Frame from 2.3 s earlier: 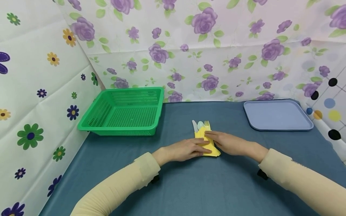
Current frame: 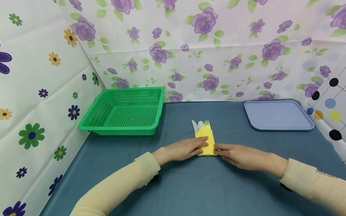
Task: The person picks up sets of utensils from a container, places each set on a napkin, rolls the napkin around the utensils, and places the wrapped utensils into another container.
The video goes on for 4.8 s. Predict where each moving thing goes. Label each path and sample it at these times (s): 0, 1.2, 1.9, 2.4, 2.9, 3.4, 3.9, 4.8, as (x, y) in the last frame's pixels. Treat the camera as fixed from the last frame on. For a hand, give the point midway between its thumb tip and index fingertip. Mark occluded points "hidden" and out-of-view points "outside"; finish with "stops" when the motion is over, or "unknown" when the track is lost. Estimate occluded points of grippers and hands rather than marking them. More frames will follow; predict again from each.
left hand: (203, 148) (203, 148) (202, 147) (203, 149) (203, 148) (201, 145) (196, 138) (197, 140)

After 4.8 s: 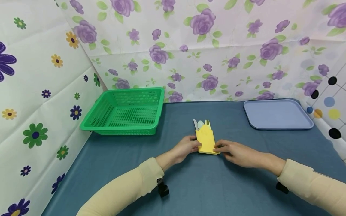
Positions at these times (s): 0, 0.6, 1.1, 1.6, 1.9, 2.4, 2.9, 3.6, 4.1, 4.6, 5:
yellow napkin-wrapped utensil set: (205, 139) (205, 137) (205, 138) (203, 136) (202, 131) (202, 128) (202, 126) (202, 123) stops
left hand: (197, 139) (200, 139) (202, 140) (199, 137) (200, 134) (202, 132) (202, 130) stops
right hand: (214, 152) (214, 152) (214, 152) (213, 152) (213, 151) (214, 149) (214, 146) (216, 146) (211, 136) stops

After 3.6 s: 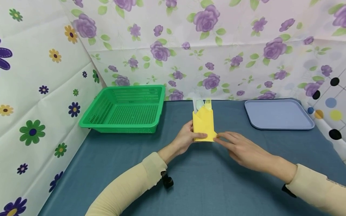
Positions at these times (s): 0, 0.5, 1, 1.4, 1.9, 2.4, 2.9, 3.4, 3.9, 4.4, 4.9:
right hand: (217, 145) (213, 136) (213, 133) (212, 134) stops

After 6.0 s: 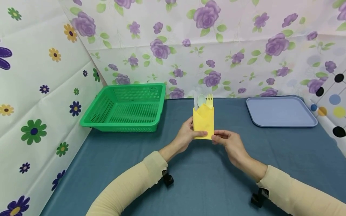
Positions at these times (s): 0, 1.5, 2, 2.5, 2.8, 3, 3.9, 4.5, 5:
yellow napkin-wrapped utensil set: (203, 119) (203, 119) (203, 118) (201, 117) (201, 117) (201, 117) (197, 113) (191, 107) (189, 105)
left hand: (203, 124) (201, 123) (201, 124) (201, 122) (200, 122) (200, 122) (197, 119) (191, 114) (189, 112)
right hand: (209, 133) (208, 132) (207, 132) (207, 130) (207, 130) (207, 130) (204, 126) (198, 121) (196, 119)

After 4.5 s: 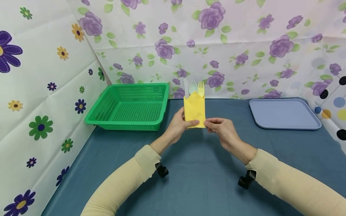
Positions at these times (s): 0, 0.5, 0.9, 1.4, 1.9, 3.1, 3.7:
yellow napkin-wrapped utensil set: (195, 107) (192, 105) (185, 100) (177, 99) (165, 96) (151, 103) (152, 106)
left hand: (194, 114) (192, 112) (185, 108) (176, 104) (164, 101) (150, 107) (152, 112)
right hand: (201, 121) (199, 119) (192, 115) (184, 112) (172, 108) (165, 108) (161, 110)

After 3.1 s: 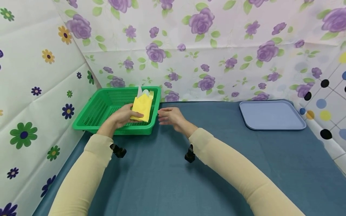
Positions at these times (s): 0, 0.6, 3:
right hand: (157, 111) (153, 113) (152, 115)

